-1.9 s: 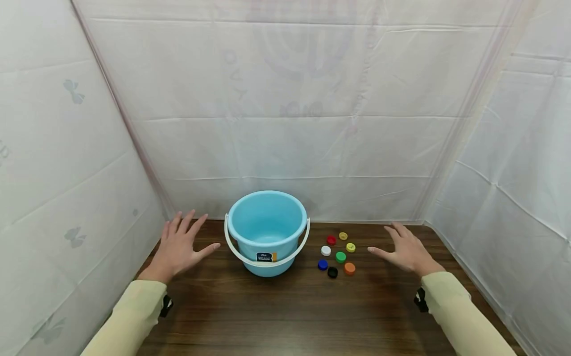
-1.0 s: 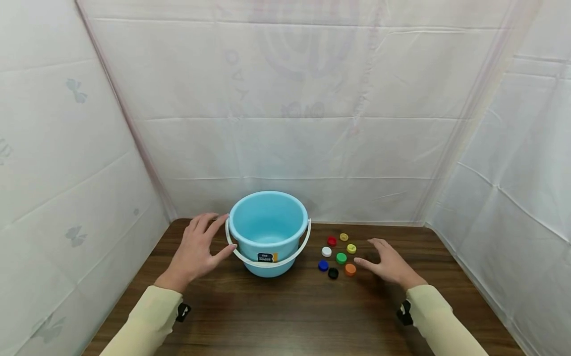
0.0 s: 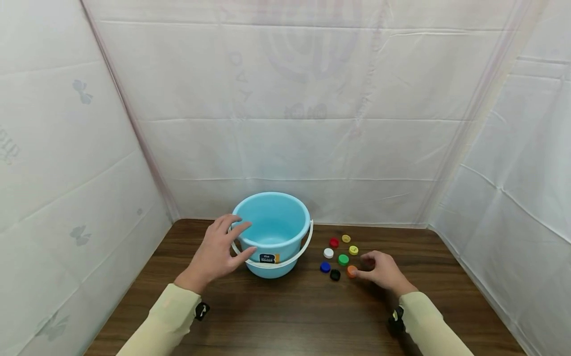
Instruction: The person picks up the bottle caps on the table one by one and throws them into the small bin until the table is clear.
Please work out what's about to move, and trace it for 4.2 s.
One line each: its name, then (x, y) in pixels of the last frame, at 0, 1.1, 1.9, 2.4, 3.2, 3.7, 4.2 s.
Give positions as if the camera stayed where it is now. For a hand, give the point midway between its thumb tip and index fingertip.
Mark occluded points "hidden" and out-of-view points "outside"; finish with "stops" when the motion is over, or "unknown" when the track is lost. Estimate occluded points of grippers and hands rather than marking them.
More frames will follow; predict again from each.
left hand: (245, 239) (251, 247) stops

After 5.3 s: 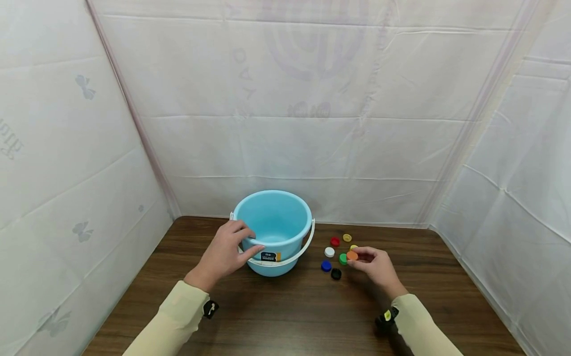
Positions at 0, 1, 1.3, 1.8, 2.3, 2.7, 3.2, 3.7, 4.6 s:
orange bottle cap: (352, 255) (345, 243) (342, 240) (338, 232) (332, 226) (325, 223) (317, 218) (307, 214) (293, 208)
right hand: (344, 257) (336, 244) (333, 240) (329, 234) (322, 227) (316, 225) (307, 220) (297, 215) (284, 209)

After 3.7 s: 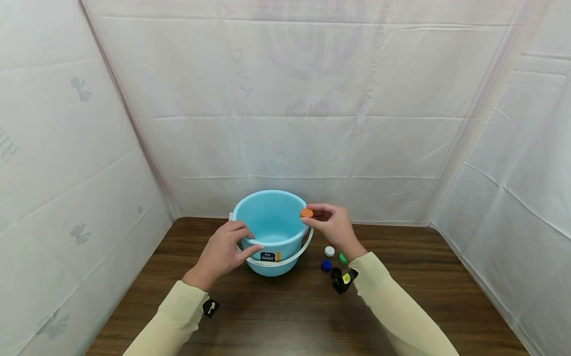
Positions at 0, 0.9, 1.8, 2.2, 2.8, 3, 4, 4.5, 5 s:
orange bottle cap: (306, 214) (292, 208) (288, 207) hidden hidden hidden hidden hidden hidden
right hand: (296, 215) (283, 209) (279, 209) (280, 206) (288, 207) (293, 207) (310, 218) (316, 227) (319, 239)

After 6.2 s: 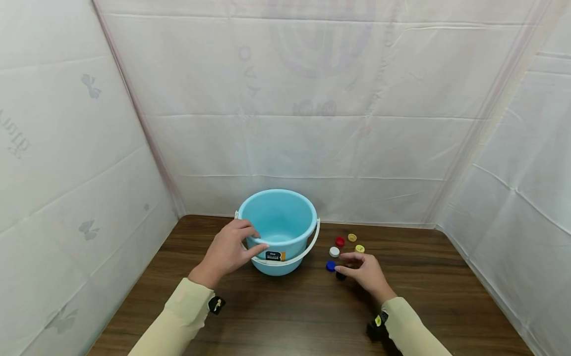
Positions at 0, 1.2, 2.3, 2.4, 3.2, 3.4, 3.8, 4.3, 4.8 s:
black bottle cap: (341, 276) (341, 273) (341, 273) (341, 273) (342, 266) (342, 264) (341, 259) (340, 251) (338, 243)
right hand: (331, 264) (333, 274) (333, 275) (333, 275) (334, 268) (333, 266) (332, 261) (332, 254) (329, 246)

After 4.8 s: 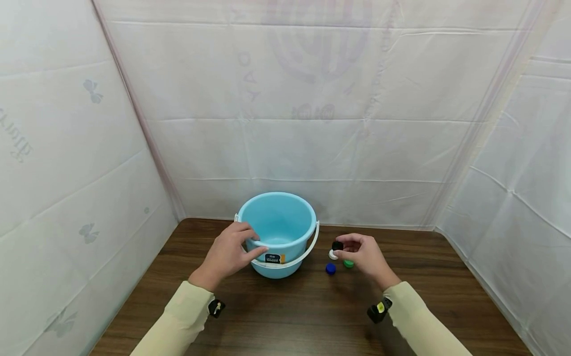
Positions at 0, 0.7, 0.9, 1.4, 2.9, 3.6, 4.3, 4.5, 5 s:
black bottle cap: (337, 245) (331, 234) (327, 229) (317, 224) (298, 215) hidden hidden hidden hidden
right hand: (328, 248) (321, 236) (318, 232) (307, 226) (289, 216) (286, 215) (295, 214) (299, 215) (310, 220)

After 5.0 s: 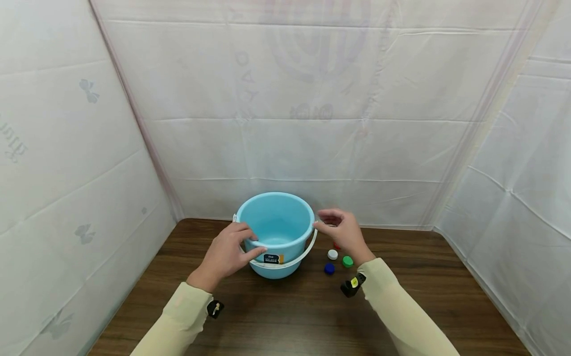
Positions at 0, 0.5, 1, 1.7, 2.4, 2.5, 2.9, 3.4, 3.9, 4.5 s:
right hand: (308, 220) (317, 225) (323, 232) (332, 243) (338, 249) (338, 250) (339, 253) (339, 257) stops

